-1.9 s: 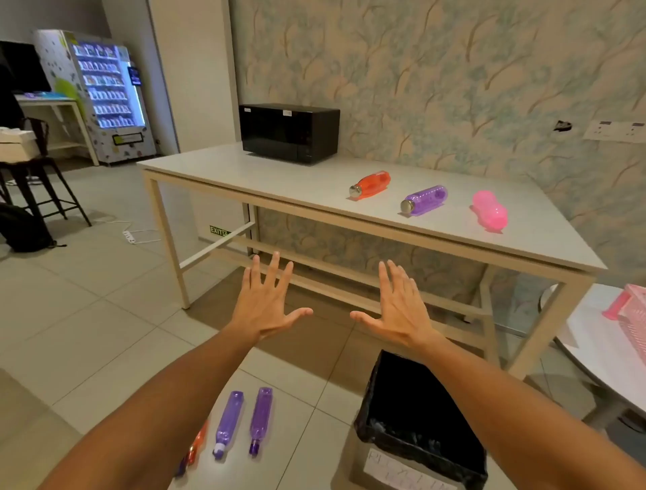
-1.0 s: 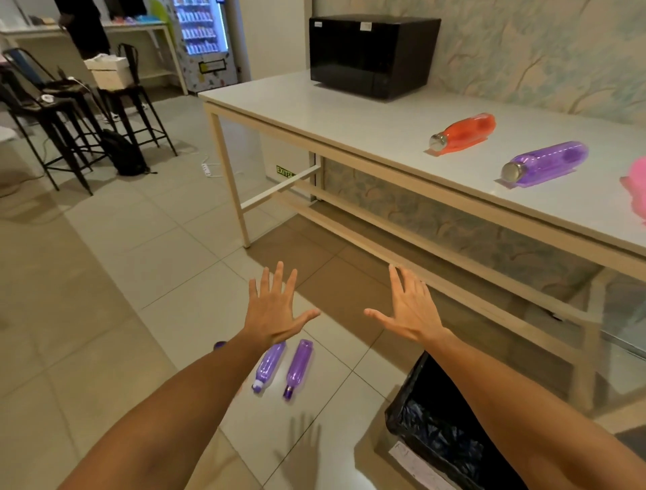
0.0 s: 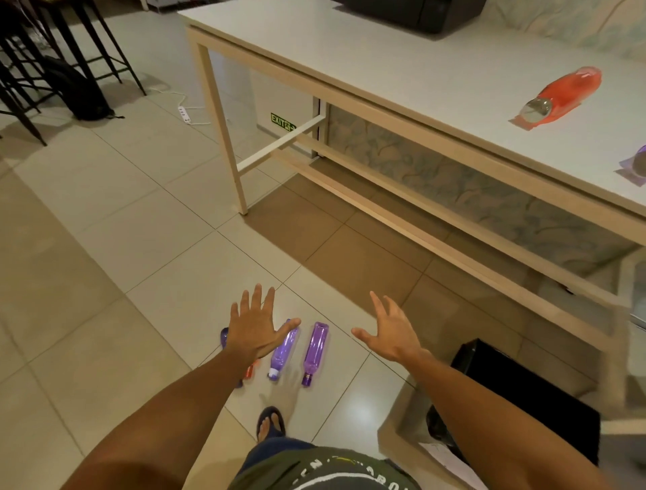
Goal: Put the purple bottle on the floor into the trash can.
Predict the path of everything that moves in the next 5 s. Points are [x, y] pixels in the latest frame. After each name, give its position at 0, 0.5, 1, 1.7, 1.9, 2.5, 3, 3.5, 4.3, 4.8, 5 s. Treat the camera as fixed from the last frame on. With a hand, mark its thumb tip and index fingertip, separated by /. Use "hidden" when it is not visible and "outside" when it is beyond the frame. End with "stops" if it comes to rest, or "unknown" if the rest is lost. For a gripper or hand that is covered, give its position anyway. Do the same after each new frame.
lavender bottle with white collar: [284, 350] [284, 350] [284, 350] [284, 350] [284, 350] [284, 350] [285, 344] [276, 331] [268, 297] [273, 284] [292, 286]
purple bottle with gold-striped cap: [315, 353] [315, 353] [315, 353] [315, 353] [315, 353] [315, 353] [316, 348] [318, 331] [324, 305] [337, 298] [354, 309]
left hand: [296, 318]/[269, 286] [285, 310]/[263, 288] [295, 316]/[275, 298] [287, 338]/[273, 325] [288, 340]/[275, 326] [290, 350]/[277, 333] [288, 354]/[278, 343] [281, 335]/[269, 328] [267, 284]/[259, 289] [262, 271]/[267, 281] [280, 272]/[285, 281]
right hand: [350, 327]/[371, 291] [334, 323]/[347, 292] [327, 331]/[338, 303] [307, 338]/[320, 322] [304, 339]/[316, 327] [304, 349]/[324, 343] [306, 351]/[322, 349] [307, 332]/[326, 329] [312, 304]/[335, 303] [329, 296]/[350, 295] [344, 308]/[366, 313]

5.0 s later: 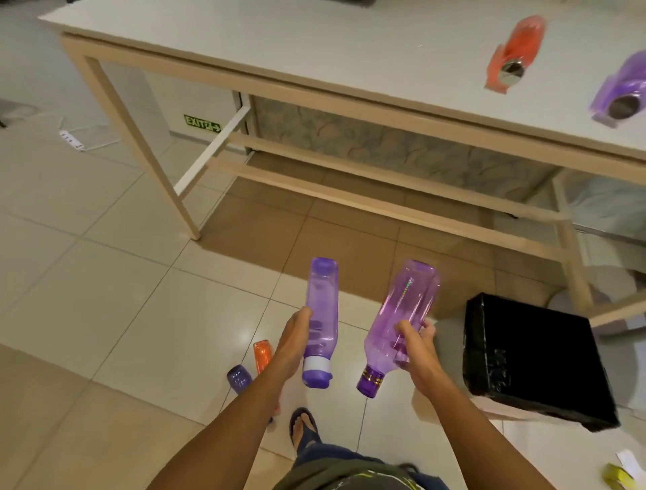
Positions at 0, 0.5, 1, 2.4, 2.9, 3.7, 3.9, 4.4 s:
lavender bottle with white collar: [321, 319] [403, 351] [496, 406] [547, 348] [564, 349] [516, 352] [500, 359] [477, 364]
purple bottle with gold-striped cap: [400, 323] [511, 394] outside outside outside [567, 360] [543, 364] [519, 374]
left hand: [313, 314]/[318, 319] [408, 346]/[399, 344] [520, 412]/[499, 409] [588, 362]/[563, 349] [609, 358]/[593, 352] [544, 349]/[528, 346] [526, 355]/[512, 355] [499, 367]/[480, 360]
right hand: [395, 328]/[412, 322] [502, 407]/[497, 393] outside outside outside [568, 350]/[561, 364] [540, 356]/[542, 371] [509, 370]/[526, 382]

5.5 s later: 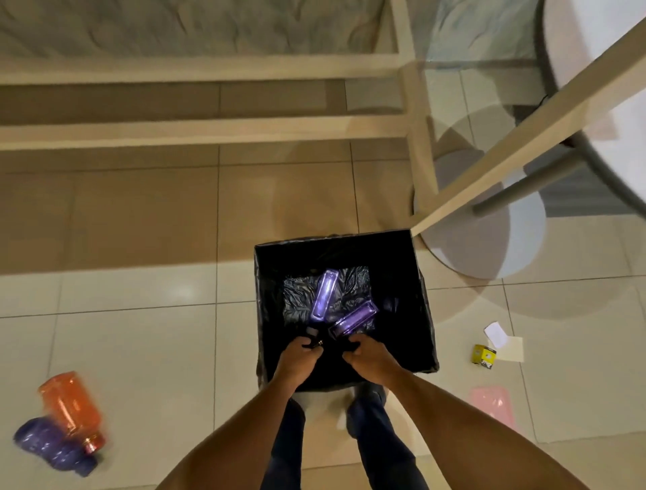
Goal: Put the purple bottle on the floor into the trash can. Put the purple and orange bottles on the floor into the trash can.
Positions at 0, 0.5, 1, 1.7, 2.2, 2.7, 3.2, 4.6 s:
left hand: [323, 352]/[314, 347] [277, 371]/[266, 356] [243, 399]/[227, 342] outside outside unknown
right hand: [343, 355]/[349, 344] [340, 367]/[351, 352] [325, 416]/[352, 362] outside/[355, 438] outside outside outside outside

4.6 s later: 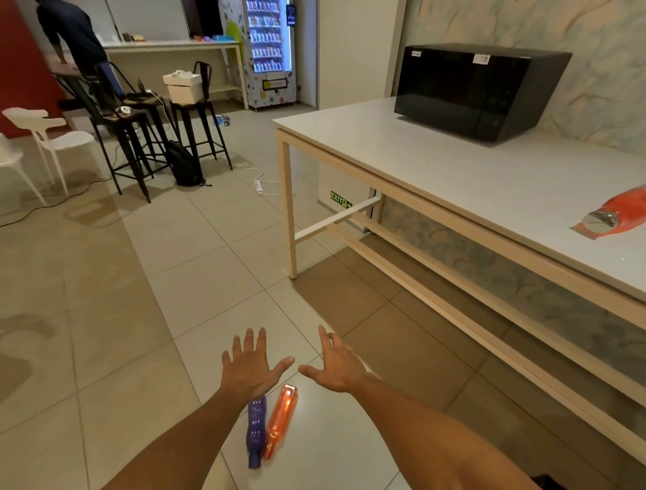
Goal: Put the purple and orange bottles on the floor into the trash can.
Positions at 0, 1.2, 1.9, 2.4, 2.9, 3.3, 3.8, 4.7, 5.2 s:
dark purple curvy bottle: [256, 428] [256, 428] [256, 428] [256, 428] [256, 428] [256, 428] [256, 424] [248, 361] [232, 294]
square orange bottle with orange cap: [281, 419] [281, 419] [281, 419] [281, 419] [281, 419] [281, 419] [282, 413] [286, 364] [271, 302]
left hand: [290, 356]/[260, 326] [243, 286]/[231, 272] [246, 309]/[228, 296] [238, 323]/[231, 306] [248, 352]/[236, 332] [256, 388]/[242, 370] [265, 414]/[246, 403] [258, 348]/[247, 346] [243, 280]/[235, 277]
right hand: [299, 367]/[320, 325] [265, 303]/[292, 282] [279, 317]/[302, 300] [262, 324]/[285, 308] [263, 357]/[286, 343] [273, 386]/[290, 373] [272, 402]/[297, 399] [277, 355]/[295, 352] [261, 294]/[283, 294]

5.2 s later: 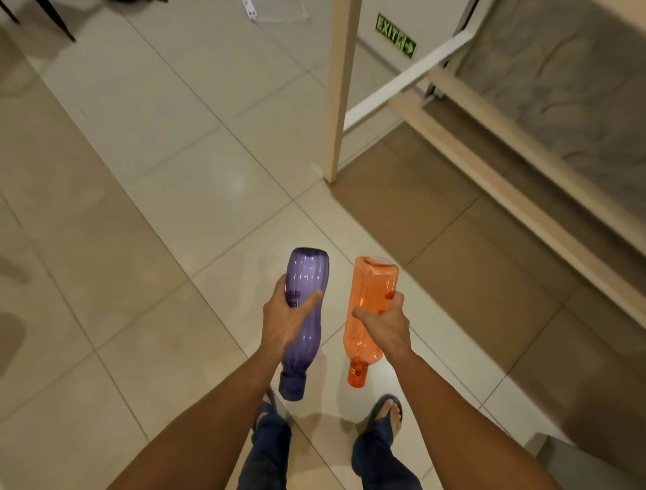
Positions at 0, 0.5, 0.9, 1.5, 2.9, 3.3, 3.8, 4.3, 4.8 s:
dark purple curvy bottle: [304, 319] [255, 306] [218, 304] outside outside outside outside outside outside
square orange bottle with orange cap: [368, 316] [356, 321] [353, 323] outside outside outside outside outside outside
left hand: [320, 292]/[295, 273] [279, 261]/[254, 244] [252, 248]/[247, 230] [307, 460]/[312, 399] outside outside outside outside outside
right hand: [353, 307]/[385, 294] [337, 302]/[385, 282] [341, 299]/[390, 302] outside outside outside unknown

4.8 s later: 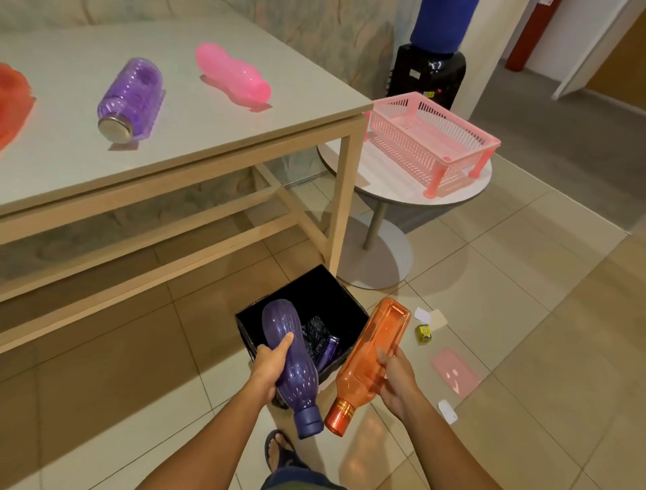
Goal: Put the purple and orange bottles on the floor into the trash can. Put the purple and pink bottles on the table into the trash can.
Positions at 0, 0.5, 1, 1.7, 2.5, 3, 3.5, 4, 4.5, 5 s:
dark purple curvy bottle: [292, 364] [273, 342] [281, 342] [284, 363] [283, 376] [277, 367] [277, 367] [277, 367] hidden hidden
square orange bottle with orange cap: [369, 362] [337, 318] [341, 301] [320, 323] [317, 343] [312, 340] [312, 340] [312, 340] hidden hidden
left hand: [292, 333]/[283, 345] [270, 306]/[265, 315] [285, 299]/[275, 315] [288, 331]/[273, 341] [289, 355]/[276, 362] [303, 342]/[294, 346] [295, 317]/[276, 313] [270, 261]/[248, 253] [238, 161]/[208, 153] [160, 92]/[123, 74]
right hand: [379, 349]/[379, 341] [343, 303]/[344, 299] [347, 289]/[344, 290] [321, 318]/[321, 318] [317, 343]/[318, 343] [315, 337]/[319, 335] [309, 312]/[312, 305] [298, 265]/[305, 250] [282, 165]/[279, 145] [239, 88]/[238, 58]

